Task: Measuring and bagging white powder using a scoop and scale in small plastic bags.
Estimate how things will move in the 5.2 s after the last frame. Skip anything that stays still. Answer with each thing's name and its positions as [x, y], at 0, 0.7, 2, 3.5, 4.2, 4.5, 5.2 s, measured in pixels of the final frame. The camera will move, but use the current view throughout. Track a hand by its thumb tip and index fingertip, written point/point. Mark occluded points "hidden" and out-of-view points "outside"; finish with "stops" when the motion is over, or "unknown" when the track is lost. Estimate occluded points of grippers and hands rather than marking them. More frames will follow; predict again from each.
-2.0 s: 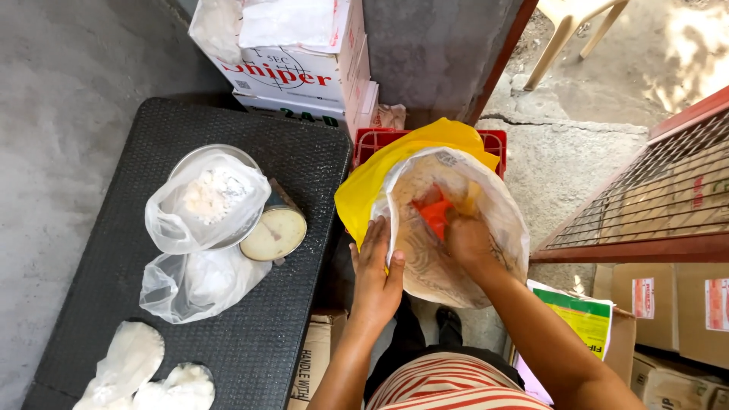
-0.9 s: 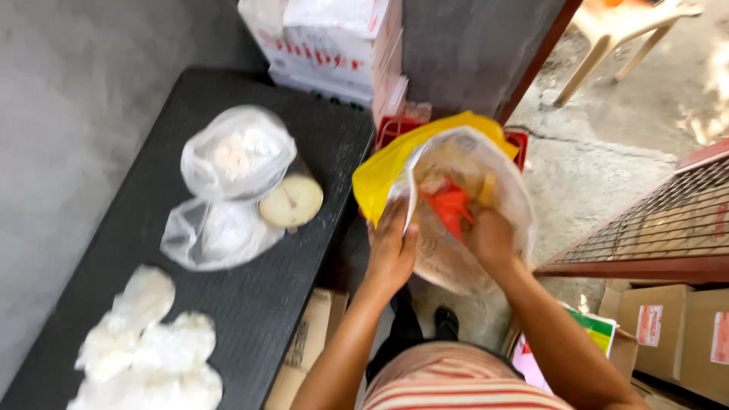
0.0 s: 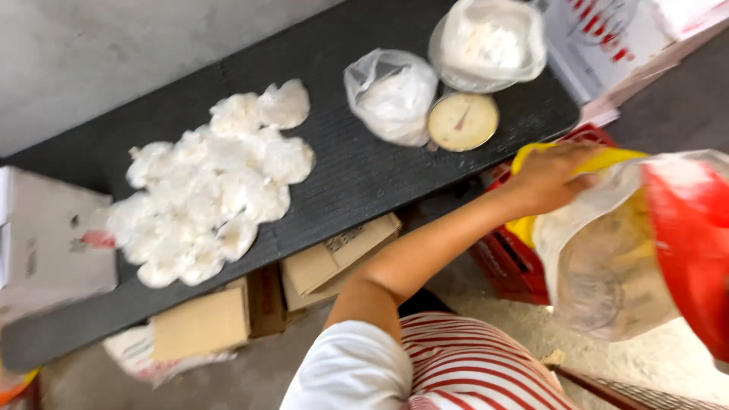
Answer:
red plastic scoop: [693, 239] [467, 63] [659, 211] [540, 208] [577, 244] [608, 248] [531, 157]
small clear plastic bag of white powder: [490, 43] [436, 55] [445, 41] stops
left hand: [596, 182]/[602, 144] [418, 87]/[414, 55] [554, 186]/[559, 137] [546, 193]/[550, 165] [552, 204]/[556, 171] [542, 204]/[543, 171] [444, 140]/[435, 108]
right hand: [691, 273]/[700, 271] [487, 72]/[489, 56] [666, 252]/[676, 264] [540, 224]/[550, 220] [585, 271]/[600, 268] [624, 283]/[634, 281] [558, 180]/[573, 170]

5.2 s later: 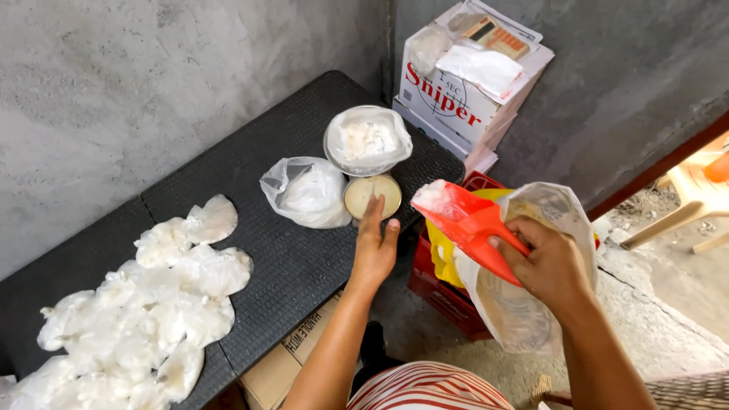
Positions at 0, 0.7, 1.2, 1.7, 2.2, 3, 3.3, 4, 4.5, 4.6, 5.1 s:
red plastic scoop: [469, 225] [375, 139] [411, 152] [548, 271] [556, 324] [480, 256] [469, 251] [486, 241] [506, 268] [518, 276] [536, 276]
left hand: [395, 222]/[381, 197] [353, 168]/[343, 150] [360, 185]/[347, 162] [465, 267]/[448, 235] [488, 274]/[472, 242] [474, 235]/[468, 212] [479, 233]/[476, 210] [479, 229]/[474, 209] [485, 239]/[481, 215] [489, 245]/[483, 219] [452, 263]/[440, 236]
right hand: [496, 241]/[506, 230] [385, 143]/[391, 134] [426, 164]/[439, 158] [571, 292]/[575, 291] [575, 344]/[579, 344] [485, 266]/[493, 261] [472, 250]/[479, 249] [487, 250]/[498, 248] [517, 290]/[527, 284] [530, 300]/[541, 294] [561, 300]/[567, 298]

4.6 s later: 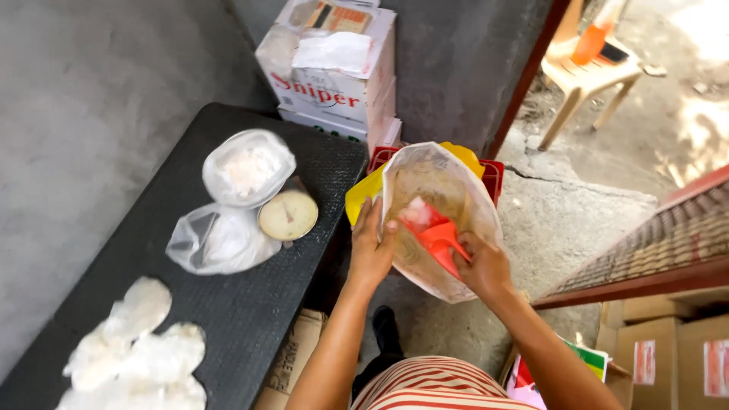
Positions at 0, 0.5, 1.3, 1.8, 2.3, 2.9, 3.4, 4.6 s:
red plastic scoop: [435, 233] [438, 235] [252, 170] [226, 157] [352, 171] [431, 238] [414, 213] [410, 203]
small clear plastic bag of white powder: [249, 169] [249, 169] [224, 172] [226, 173] [237, 156] stops
left hand: [393, 222]/[379, 199] [366, 257]/[346, 235] [216, 208]/[194, 193] [208, 203]/[196, 191] [321, 223]/[301, 202] [383, 230]/[366, 204] [372, 228]/[355, 203] [377, 227]/[360, 201]
right hand: [453, 249]/[461, 239] [466, 246]/[470, 241] [265, 166]/[265, 151] [244, 160]/[238, 150] [377, 178]/[382, 172] [447, 248]/[454, 233] [425, 225]/[429, 217] [427, 220]/[429, 205]

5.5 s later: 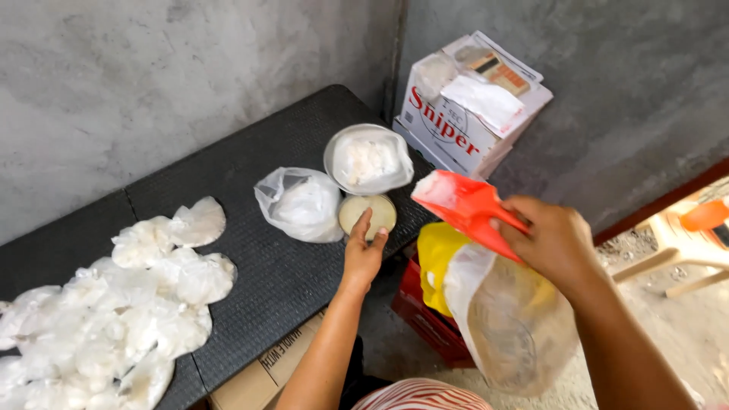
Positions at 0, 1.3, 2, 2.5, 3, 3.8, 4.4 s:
red plastic scoop: [467, 208] [378, 156] [410, 172] [415, 164] [517, 247] [512, 315] [535, 301]
small clear plastic bag of white powder: [370, 159] [353, 162] [367, 162] stops
left hand: [383, 230]/[369, 210] [378, 181]/[393, 176] [377, 189]/[396, 179] [379, 189]/[411, 187] [427, 216]/[448, 210] [481, 333]/[467, 301] [435, 297]/[421, 267]
right hand: [497, 224]/[505, 208] [383, 156]/[390, 146] [413, 170]/[425, 160] [424, 167]/[433, 164] [530, 262]/[532, 262] [516, 342]/[520, 325] [504, 328]/[515, 300]

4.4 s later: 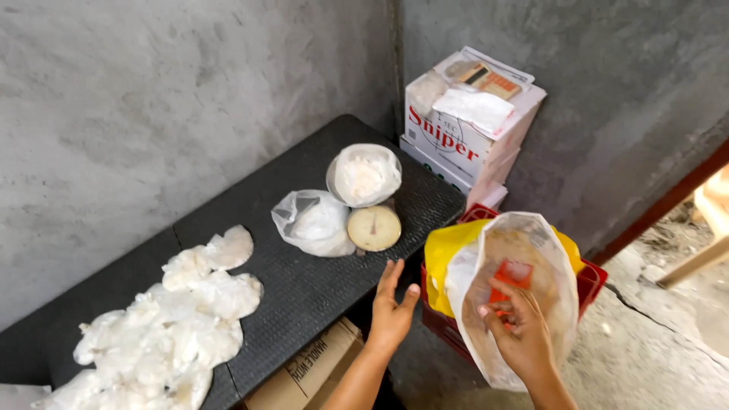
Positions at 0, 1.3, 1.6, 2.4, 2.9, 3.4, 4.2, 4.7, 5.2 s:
small clear plastic bag of white powder: [366, 175] [359, 173] [349, 165] [270, 313] [255, 321] [245, 313] [266, 325] [246, 315] [247, 309]
left hand: [416, 286]/[401, 260] [350, 184]/[347, 171] [322, 162]/[323, 152] [241, 334]/[248, 328] [262, 339]/[256, 343] [244, 325]/[242, 318] unknown
right hand: [482, 311]/[491, 283] [366, 175]/[378, 154] [367, 147]/[368, 126] [277, 280]/[270, 272] [242, 288]/[233, 282] [241, 291]/[226, 289] [264, 301]/[249, 300] unknown

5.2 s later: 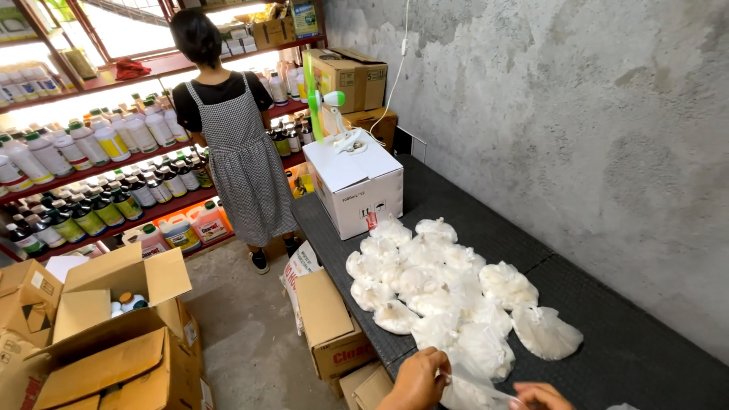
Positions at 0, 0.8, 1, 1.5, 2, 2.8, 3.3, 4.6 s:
small clear plastic bag of white powder: [473, 389] [475, 392] [468, 395] [464, 404] [467, 403] outside outside [458, 399]
left hand: [446, 378]/[444, 373] [468, 388]/[471, 376] [478, 392]/[483, 384] [474, 388]/[482, 384] [476, 391]/[470, 395] [473, 388]/[468, 393] [471, 387]/[471, 392] outside/[451, 393]

